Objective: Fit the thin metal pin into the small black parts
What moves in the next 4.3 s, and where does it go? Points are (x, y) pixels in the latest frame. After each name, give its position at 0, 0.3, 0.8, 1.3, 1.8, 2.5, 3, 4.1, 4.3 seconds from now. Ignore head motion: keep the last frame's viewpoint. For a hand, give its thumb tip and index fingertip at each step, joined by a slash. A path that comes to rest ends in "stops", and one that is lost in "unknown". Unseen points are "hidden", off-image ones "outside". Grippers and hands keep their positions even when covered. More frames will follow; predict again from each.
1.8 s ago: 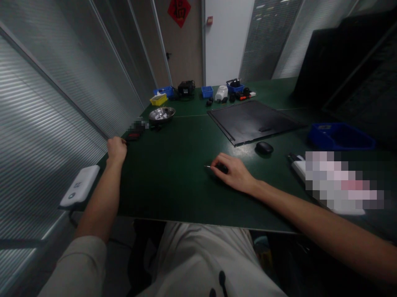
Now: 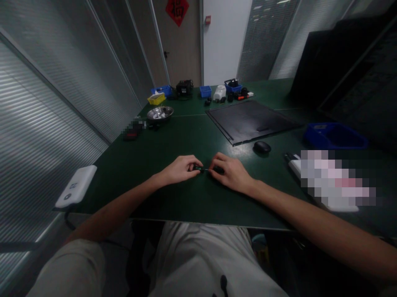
small black part: (200, 168) (203, 170) (203, 169) (203, 169) (201, 168) (202, 167) (185, 151) hidden hidden
left hand: (200, 173)/(203, 168) (202, 172)/(205, 170) (203, 173)/(207, 171) (203, 172)/(208, 170) (201, 166)/(205, 163) (203, 170)/(206, 166) (184, 154)/(188, 149) (130, 141)/(132, 139) (131, 141)/(132, 140)

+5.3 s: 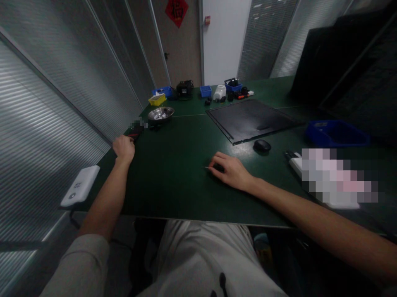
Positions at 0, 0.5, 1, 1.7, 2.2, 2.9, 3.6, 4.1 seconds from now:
small black part: hidden hidden (156, 137) (202, 167) (201, 168) (204, 169) (201, 168) (204, 169)
left hand: (132, 142)/(133, 141) (132, 142)/(134, 142) (156, 138)/(156, 138) (201, 171)/(204, 167) (203, 172)/(203, 170) (204, 173)/(206, 171) (203, 166)/(205, 164) (203, 172)/(206, 170)

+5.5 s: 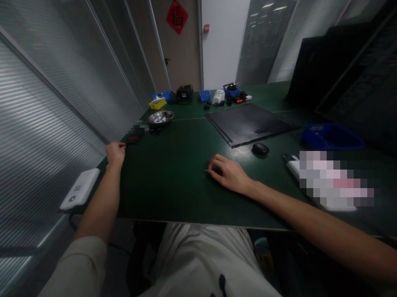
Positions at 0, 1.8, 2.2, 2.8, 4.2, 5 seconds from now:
small black part: hidden hidden hidden (141, 140) (203, 171) (200, 170)

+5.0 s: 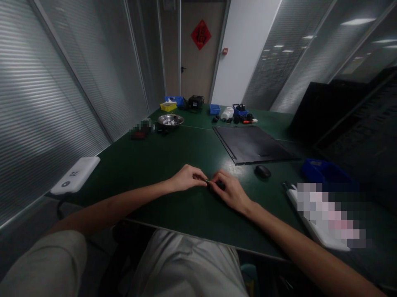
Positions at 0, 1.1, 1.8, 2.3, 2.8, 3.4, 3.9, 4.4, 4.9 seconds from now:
thin metal pin: (208, 181) (214, 175) (215, 175) (212, 180) stops
small black part: (205, 181) (210, 176) (172, 149) hidden hidden hidden hidden hidden hidden
left hand: (207, 186)/(208, 181) (207, 186)/(212, 182) (172, 152)/(175, 147) (147, 142)/(147, 140) (145, 141)/(146, 139) (141, 141)/(143, 140) (141, 141)/(142, 140) stops
right hand: (213, 184)/(213, 186) (219, 178)/(219, 180) (219, 178)/(219, 179) (216, 182)/(216, 183) stops

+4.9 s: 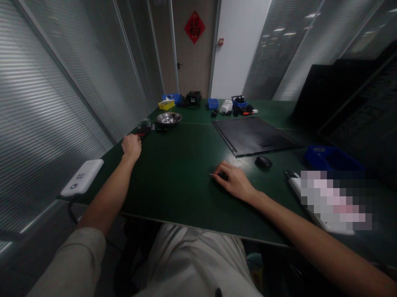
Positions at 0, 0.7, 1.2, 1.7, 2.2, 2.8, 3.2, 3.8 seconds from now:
left hand: (140, 141)/(140, 141) (151, 141)/(154, 140) (205, 176)/(210, 166) (205, 176)/(208, 173) (205, 176)/(208, 173) (206, 172)/(209, 171) (203, 173)/(208, 175) (204, 177)/(209, 175)

